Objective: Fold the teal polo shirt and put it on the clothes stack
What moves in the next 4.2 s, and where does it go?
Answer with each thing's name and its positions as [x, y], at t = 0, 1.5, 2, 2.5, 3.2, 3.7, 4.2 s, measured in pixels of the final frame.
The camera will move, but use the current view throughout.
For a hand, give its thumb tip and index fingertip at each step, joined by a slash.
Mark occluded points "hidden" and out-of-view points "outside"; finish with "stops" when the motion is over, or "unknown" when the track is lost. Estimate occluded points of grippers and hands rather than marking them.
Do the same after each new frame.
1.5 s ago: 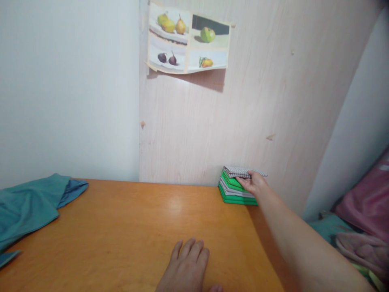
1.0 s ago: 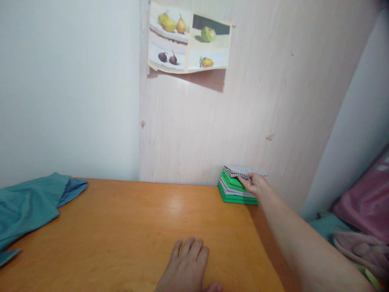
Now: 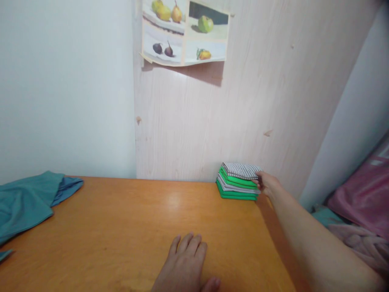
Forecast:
folded black-and-white checkered garment: [242, 170] hidden [232, 173] [232, 174] [239, 171] stops

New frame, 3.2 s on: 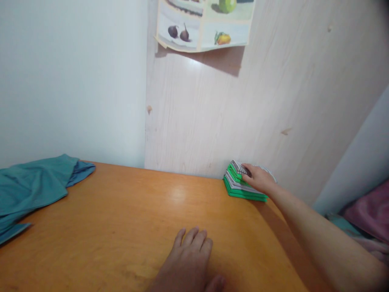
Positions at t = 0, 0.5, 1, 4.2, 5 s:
folded black-and-white checkered garment: [250, 170] [249, 167] [249, 167] [241, 170] [249, 170]
right hand: [243, 175]/[241, 165] [248, 171]/[245, 166] [247, 168]/[243, 167] [237, 164]/[239, 165] [241, 162]/[243, 161]

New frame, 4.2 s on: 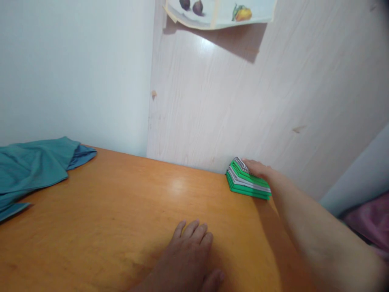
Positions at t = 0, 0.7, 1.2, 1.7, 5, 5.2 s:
folded black-and-white checkered garment: [247, 166] [255, 170] stops
teal polo shirt: [29, 169] [29, 169] [29, 169] [29, 169] [108, 222] [109, 222]
left hand: [220, 276]/[214, 243] [220, 275]/[214, 241] [221, 271]/[214, 242] [207, 243]/[210, 231] [98, 209]/[92, 198] [96, 213]/[100, 210]
right hand: [241, 160]/[243, 161] [245, 158]/[247, 157] [247, 199]/[244, 198] [236, 212]/[230, 219] [194, 227]/[197, 230] [188, 233]/[190, 237]

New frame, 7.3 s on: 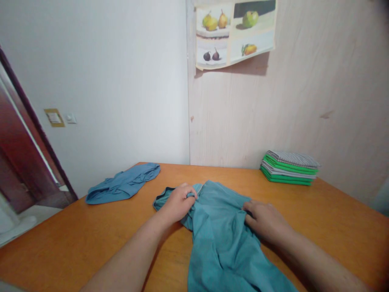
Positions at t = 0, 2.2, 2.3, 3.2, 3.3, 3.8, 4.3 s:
teal polo shirt: [222, 231] [227, 228] [225, 227] [215, 238] [213, 242] [219, 245] [221, 245]
left hand: [191, 199]/[198, 200] [183, 188]/[182, 192] [185, 188]/[185, 193] [221, 229]/[214, 215] [221, 232]/[213, 223] [211, 215]/[214, 209] [201, 200]/[205, 199]

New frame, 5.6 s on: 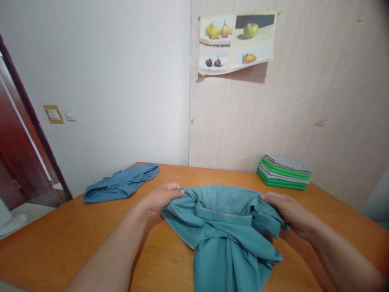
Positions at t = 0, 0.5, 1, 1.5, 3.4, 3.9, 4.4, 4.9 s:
teal polo shirt: [226, 231] [212, 219] [213, 221] [210, 216] [224, 250] stops
left hand: [186, 191]/[182, 196] [176, 176]/[170, 174] [186, 212]/[180, 209] [163, 193]/[164, 193] unknown
right hand: [262, 196]/[267, 207] [263, 189]/[262, 185] [260, 220]/[265, 215] unknown

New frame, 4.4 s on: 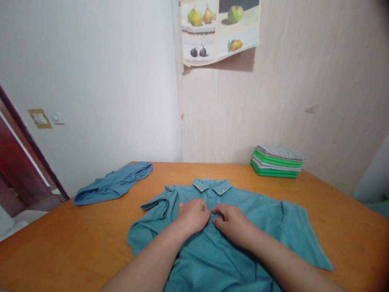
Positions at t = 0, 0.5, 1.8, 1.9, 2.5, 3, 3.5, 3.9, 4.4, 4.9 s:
teal polo shirt: [213, 241] [213, 243] [216, 247] [217, 247] [216, 247] [214, 251] [217, 252] stops
left hand: [206, 210]/[206, 215] [208, 213]/[208, 219] [210, 214]/[213, 216] [211, 213]/[214, 215] [209, 210]/[211, 212] [208, 213]/[209, 215] [212, 215]/[213, 215] [212, 215]/[214, 215] [214, 215]/[215, 216] [210, 213]/[215, 212]
right hand: [215, 220]/[211, 215] [216, 220]/[212, 217] [218, 215]/[220, 217] [218, 214]/[219, 217] [217, 218]/[217, 221] [214, 223]/[215, 227] [215, 213]/[218, 216] [215, 215]/[220, 216] stops

